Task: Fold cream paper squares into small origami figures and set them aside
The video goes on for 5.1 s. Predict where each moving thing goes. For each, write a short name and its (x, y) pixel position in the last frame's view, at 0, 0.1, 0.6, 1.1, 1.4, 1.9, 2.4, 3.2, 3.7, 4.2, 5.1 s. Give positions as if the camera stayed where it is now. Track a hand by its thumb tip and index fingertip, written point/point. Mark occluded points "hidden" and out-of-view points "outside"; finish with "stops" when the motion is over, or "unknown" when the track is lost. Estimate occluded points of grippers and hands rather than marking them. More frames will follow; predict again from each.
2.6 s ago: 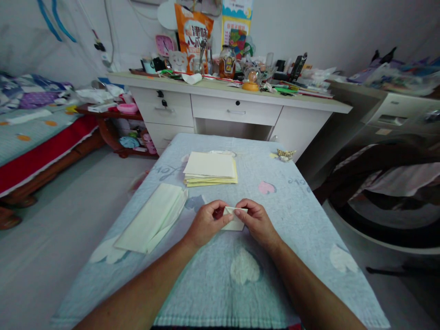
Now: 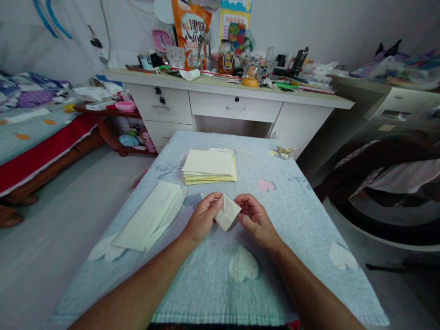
folded cream origami paper: (228, 212) (229, 212) (229, 213) (234, 212) (231, 213) (234, 215) (238, 224) (244, 224) (239, 223) (236, 219) (231, 212)
left hand: (225, 200)/(227, 201) (226, 202)/(229, 201) (224, 201)/(228, 196) (232, 211)/(230, 193) (228, 210)/(232, 199) (232, 221)/(234, 200) (229, 206)/(233, 208) (232, 212)/(234, 212) (229, 208)/(228, 212) (228, 206)/(225, 211) (223, 201)/(224, 200)
right hand: (237, 216)/(236, 205) (238, 215)/(236, 205) (239, 212)/(237, 208) (239, 208)/(242, 207) (240, 211)/(239, 208) (234, 216)/(236, 206) (231, 218)/(231, 212) (237, 219)/(240, 213) (235, 217)/(237, 216) (243, 213)/(238, 212) (232, 215)/(235, 207)

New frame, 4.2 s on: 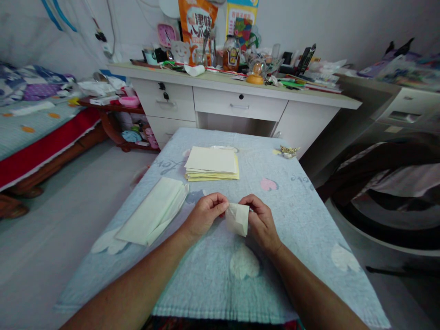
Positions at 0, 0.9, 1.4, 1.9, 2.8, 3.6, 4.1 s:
folded cream origami paper: (239, 217) (233, 210) (233, 206) (228, 211) (224, 208) stops
phone wrapped in pale green bag: (154, 211) (154, 211) (154, 211) (154, 211) (153, 212) (145, 208) (145, 205)
left hand: (231, 203)/(227, 208) (226, 198)/(226, 197) (231, 210)/(226, 196) (221, 209)/(224, 206) (166, 210)/(157, 198) (133, 192)/(139, 189) (132, 188)/(128, 189)
right hand: (246, 211)/(240, 210) (235, 213)/(238, 204) (238, 207)/(240, 200) (232, 215)/(227, 213) stops

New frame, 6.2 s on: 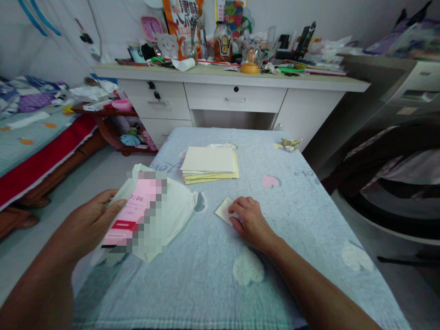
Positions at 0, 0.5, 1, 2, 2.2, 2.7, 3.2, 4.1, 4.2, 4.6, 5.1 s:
folded cream origami paper: (223, 210) (223, 210) (223, 210) (223, 210) (223, 210) (223, 210) (230, 207) (234, 209) stops
phone wrapped in pale green bag: (144, 214) (144, 214) (147, 215) (154, 209) (156, 207) (152, 212) (145, 217) stops
left hand: (125, 201)/(126, 196) (132, 200)/(127, 201) (139, 202)/(132, 201) (156, 214)/(160, 204) (155, 214)/(166, 210) (173, 212)/(176, 207) (230, 222)/(232, 221) (230, 224)/(234, 217) (229, 225)/(235, 218) (232, 216)/(236, 213) (232, 220)/(238, 205)
right hand: (233, 219)/(229, 214) (233, 219)/(229, 214) (234, 219)/(229, 214) (233, 219)/(229, 214) (233, 219)/(229, 214) (233, 220)/(229, 213) (242, 218)/(231, 208) (248, 219)/(234, 196) (249, 219)/(233, 202) (241, 207)/(235, 205) (240, 202)/(242, 190)

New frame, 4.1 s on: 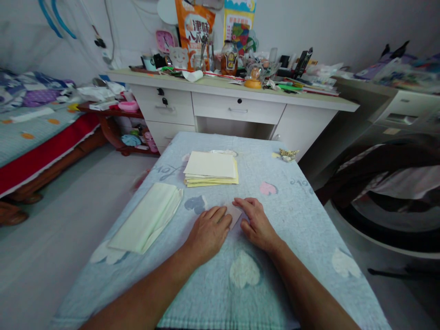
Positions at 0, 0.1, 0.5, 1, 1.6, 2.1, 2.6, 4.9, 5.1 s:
left hand: (228, 228)/(232, 221) (228, 228)/(234, 222) (231, 220)/(235, 217) (231, 224)/(236, 210) (223, 223)/(229, 214) (224, 225)/(229, 221) (221, 224)/(231, 215) (143, 200)/(145, 197) (152, 204)/(151, 192)
right hand: (246, 224)/(234, 201) (246, 224)/(233, 206) (240, 212)/(234, 209) (238, 207)/(241, 195) (241, 210)/(242, 190) (240, 213)/(237, 205) (230, 234)/(232, 218) (229, 229)/(231, 218) (229, 229)/(231, 218)

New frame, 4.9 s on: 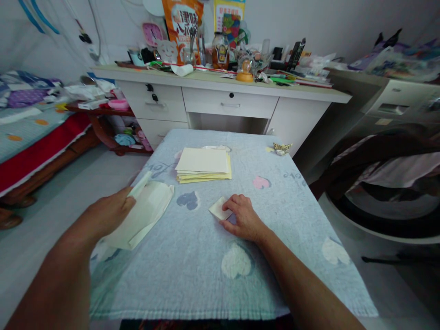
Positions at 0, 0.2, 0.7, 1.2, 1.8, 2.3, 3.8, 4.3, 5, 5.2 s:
phone wrapped in pale green bag: (140, 212) (146, 211) (148, 205) (137, 215) stops
left hand: (134, 198)/(136, 195) (143, 201)/(142, 189) (156, 208)/(151, 193) (215, 222)/(220, 215) (220, 211)/(221, 214) (215, 210)/(214, 213) (214, 207)/(210, 211) (208, 201)/(210, 205) (214, 207)/(214, 206) (222, 214)/(229, 210)
right hand: (221, 224)/(224, 212) (221, 223)/(224, 213) (221, 225)/(223, 212) (219, 221)/(221, 212) (229, 213)/(227, 212) (231, 212)/(231, 212) (232, 207)/(235, 210) stops

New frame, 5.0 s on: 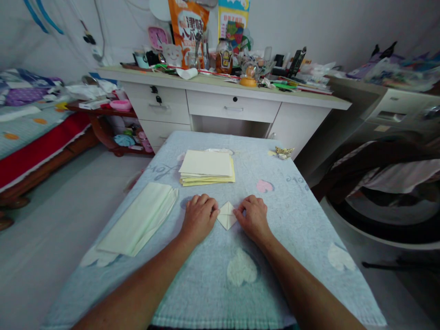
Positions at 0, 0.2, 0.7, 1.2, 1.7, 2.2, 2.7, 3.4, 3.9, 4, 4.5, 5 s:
folded cream origami paper: (227, 215) (229, 217) (231, 214) (230, 214) (230, 215) (229, 216) (226, 216) (227, 215) (226, 216) (226, 215) (229, 209) (229, 204)
left hand: (218, 210)/(218, 209) (227, 218)/(234, 214) (227, 225)/(234, 221) (227, 224)/(234, 220) (224, 224)/(235, 217) (225, 224)/(236, 216) (216, 222)/(223, 219) (211, 221)/(218, 221) (215, 216)/(220, 219) (218, 214)/(220, 217) (223, 208)/(221, 209) (223, 206)/(222, 205)
right hand: (236, 211)/(239, 214) (236, 210)/(239, 214) (242, 206)/(243, 209) (236, 211)/(241, 205) (242, 212)/(239, 202) (234, 208)/(238, 199) (234, 209)/(238, 196) (241, 212)/(243, 193) (235, 212)/(239, 206) (232, 215)/(236, 208) (232, 213)/(233, 204) (232, 210)/(232, 211)

